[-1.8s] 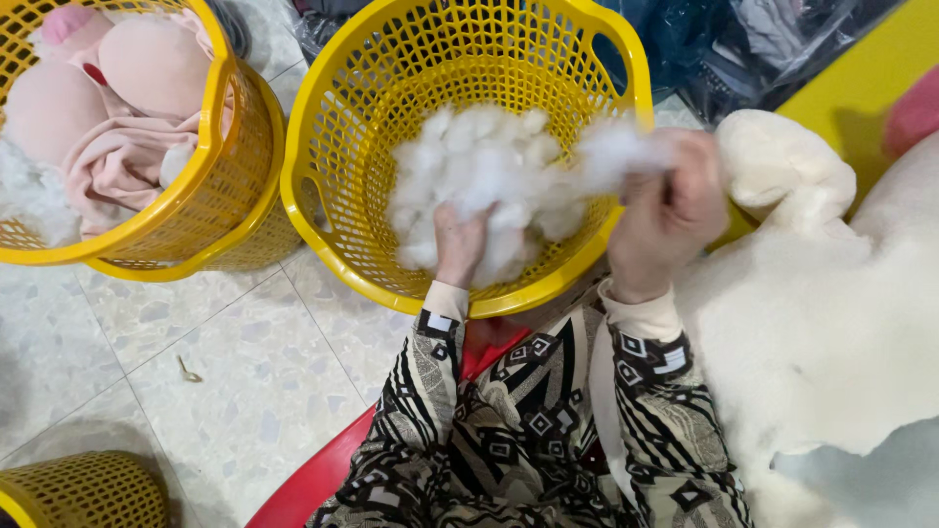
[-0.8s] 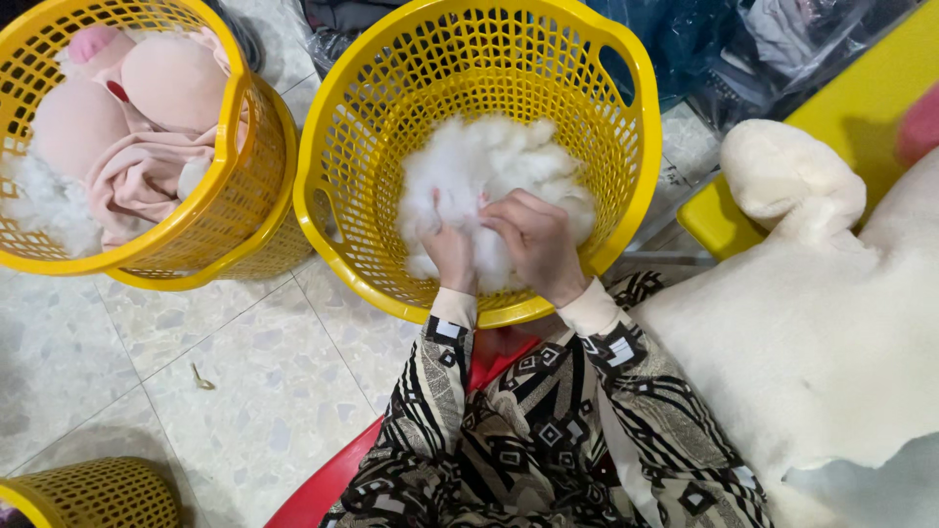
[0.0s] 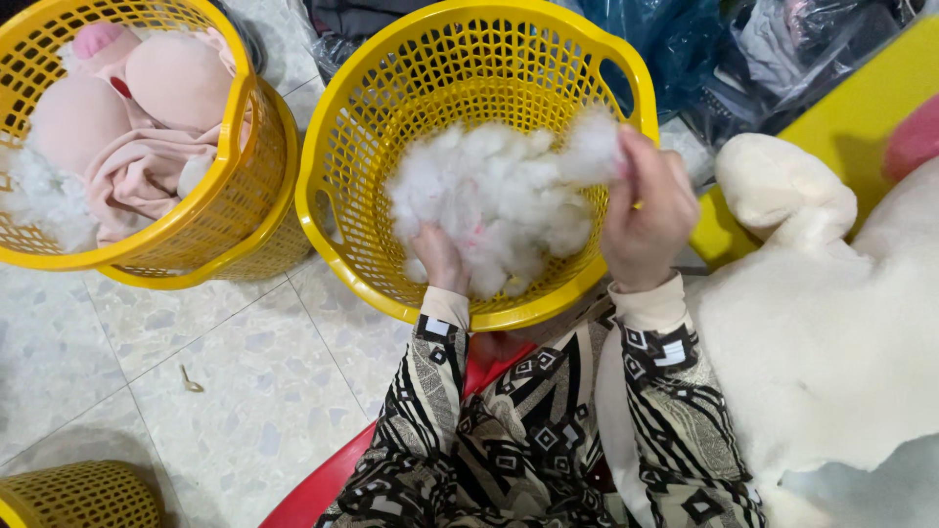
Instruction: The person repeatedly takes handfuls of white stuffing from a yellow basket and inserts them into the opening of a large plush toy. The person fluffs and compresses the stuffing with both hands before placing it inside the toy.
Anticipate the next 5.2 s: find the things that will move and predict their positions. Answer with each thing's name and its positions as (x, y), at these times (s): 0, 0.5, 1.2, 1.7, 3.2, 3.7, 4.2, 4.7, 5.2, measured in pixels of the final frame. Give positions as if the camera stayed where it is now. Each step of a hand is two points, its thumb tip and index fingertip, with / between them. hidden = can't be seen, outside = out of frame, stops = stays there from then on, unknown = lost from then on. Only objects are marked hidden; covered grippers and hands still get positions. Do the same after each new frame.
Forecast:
handful of white stuffing: (455, 205) (472, 213) (494, 213) (468, 211) (536, 202) (511, 221) (594, 188) (541, 201) (575, 206)
left hand: (431, 202)/(424, 183) (440, 205)/(457, 186) (518, 229)/(508, 195) (461, 195)/(462, 180) (495, 218)/(477, 170) (459, 198)/(473, 193) (515, 145)/(486, 96) (528, 164)/(536, 150) (517, 176)/(489, 124)
right hand: (610, 172)/(627, 134) (494, 246)/(503, 197) (533, 220)/(529, 206) (574, 248)/(554, 225) (540, 225)/(546, 190) (519, 230)/(516, 218) (579, 194)/(608, 166) (537, 225)/(542, 216) (594, 194)/(581, 177)

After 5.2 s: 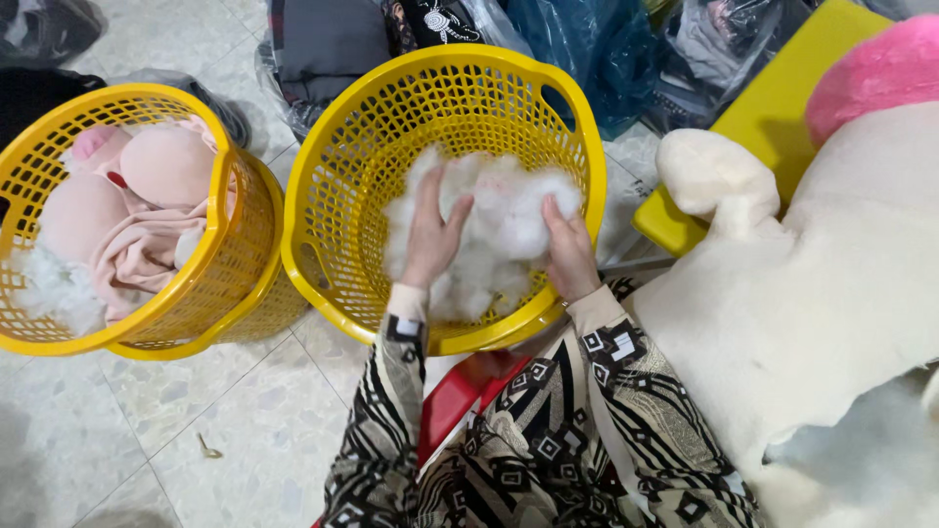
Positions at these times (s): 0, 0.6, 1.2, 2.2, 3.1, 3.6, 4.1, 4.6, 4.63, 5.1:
handful of white stuffing: (531, 217) (456, 259) (393, 252) (443, 269) (465, 270) (486, 286) (452, 292) (478, 300) (479, 300) (461, 277)
left hand: (471, 199)/(439, 157) (470, 280)/(434, 230) (403, 239)/(371, 232) (428, 249)/(429, 245) (431, 245)/(449, 228) (247, 234)/(268, 224) (440, 282)/(453, 266) (296, 226)/(293, 204) (303, 225)/(299, 202) (464, 301)/(462, 259)
right hand: (545, 203)/(533, 191) (474, 280)/(478, 238) (555, 173)/(570, 153) (488, 269)/(489, 264) (461, 281)/(463, 267) (507, 273)/(512, 257) (459, 301)/(470, 278) (489, 293)/(493, 273) (489, 295)/(493, 272) (463, 305)/(480, 257)

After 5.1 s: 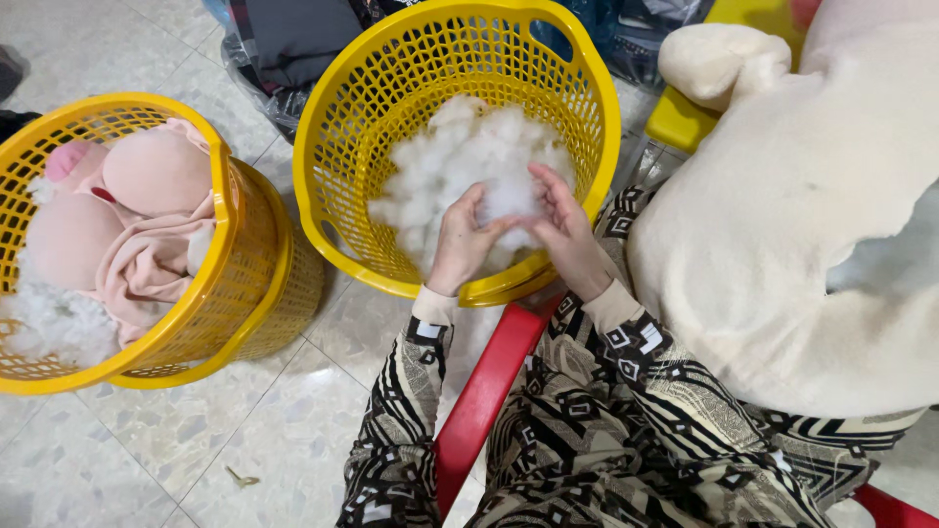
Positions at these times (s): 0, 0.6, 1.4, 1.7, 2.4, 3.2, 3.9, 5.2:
handful of white stuffing: (509, 198) (597, 66) hidden hidden hidden hidden hidden hidden
handful of white stuffing: hidden hidden hidden hidden outside (647, 293) (554, 226) (487, 199)
large cream plush toy: (804, 205) (804, 205) (872, 199) (848, 186) (823, 193) (819, 214) stops
left hand: (517, 221)/(505, 182) (416, 183)/(399, 147) (785, 224)/(798, 163) (807, 235)/(814, 170) (784, 315)/(794, 177) (406, 199)/(419, 188) (539, 249)/(532, 191) (466, 207)/(465, 198)
right hand: (518, 225)/(526, 172) (602, 103)/(619, 47) (837, 265)/(905, 194) (836, 204)/(841, 191) outside (640, 282)/(630, 262) (546, 256)/(560, 203) (555, 226)/(539, 213)

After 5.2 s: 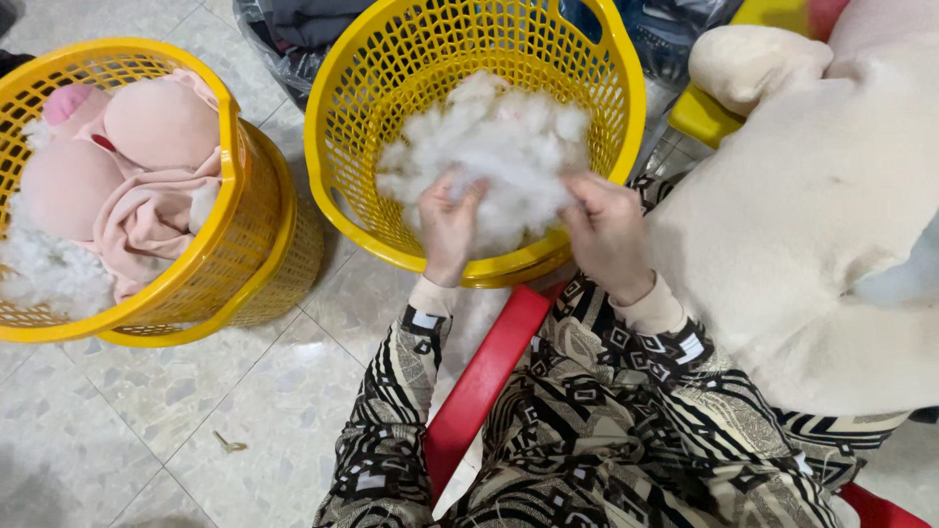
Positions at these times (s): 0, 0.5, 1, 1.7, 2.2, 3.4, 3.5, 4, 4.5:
handful of white stuffing: (506, 173) (483, 178) (397, 169) hidden hidden hidden hidden hidden hidden
handful of white stuffing: hidden hidden hidden hidden hidden (857, 204) (864, 217) outside (742, 391)
large cream plush toy: (814, 220) (814, 220) (814, 220) (814, 220) (823, 189) (823, 177) (824, 186) (856, 198) (840, 193)
left hand: (483, 181)/(483, 172) (412, 170)/(405, 158) (396, 181)/(394, 151) (559, 147)/(536, 83) (820, 296)/(859, 181) (807, 299)/(862, 163) (814, 299)/(878, 164) (793, 291)/(808, 169) (769, 234)/(764, 156)
right hand: (573, 203)/(558, 189) (554, 203)/(564, 142) (536, 203)/(534, 202) (861, 270)/outside (896, 237)/(917, 191) (851, 225)/(849, 205) (884, 235)/(870, 217) outside (761, 392)/(748, 378)

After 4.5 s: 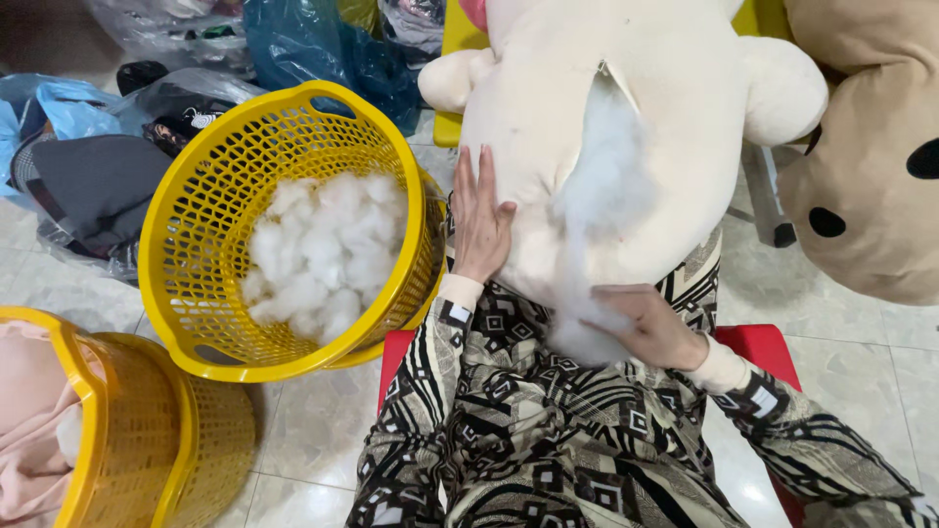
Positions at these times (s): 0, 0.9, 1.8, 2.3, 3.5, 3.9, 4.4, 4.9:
handful of white stuffing: (587, 326) (367, 280) (300, 271) (356, 247) (375, 248) (366, 248) (365, 249) (344, 203)
large cream plush toy: (602, 132) (621, 154) stops
left hand: (515, 202)/(484, 148) (371, 278)/(356, 250) (270, 294)/(268, 263) (235, 309)/(203, 289) (360, 242)/(351, 222) (217, 241)/(201, 218) (359, 271)/(341, 244) (162, 292)/(146, 279)
right hand: (600, 319)/(585, 313) (385, 291)/(375, 218) (325, 296)/(301, 236) (379, 244)/(359, 226) (377, 258)/(370, 210) (386, 255)/(381, 224) (385, 252)/(381, 242) (367, 210)/(363, 184)

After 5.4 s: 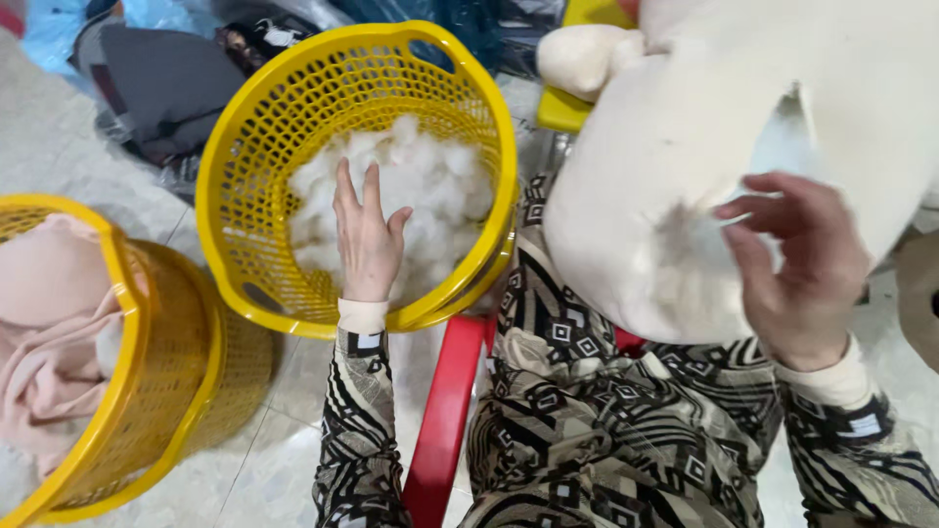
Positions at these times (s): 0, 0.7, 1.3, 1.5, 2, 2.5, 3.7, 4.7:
handful of white stuffing: hidden (704, 178) outside (928, 202) (711, 194) (416, 190) (382, 227) (407, 259)
large cream plush toy: (734, 154) (711, 133) (727, 137) (725, 145) (729, 152) stops
left hand: (407, 213)/(372, 166) (677, 269)/(677, 140) (681, 232)/(714, 120) (664, 236)/(698, 124) (648, 317)/(610, 182) (429, 212)/(403, 190) (337, 234)/(328, 238) (389, 224)/(387, 230)
right hand: (731, 229)/(770, 183) (712, 197)/(722, 142) outside unknown

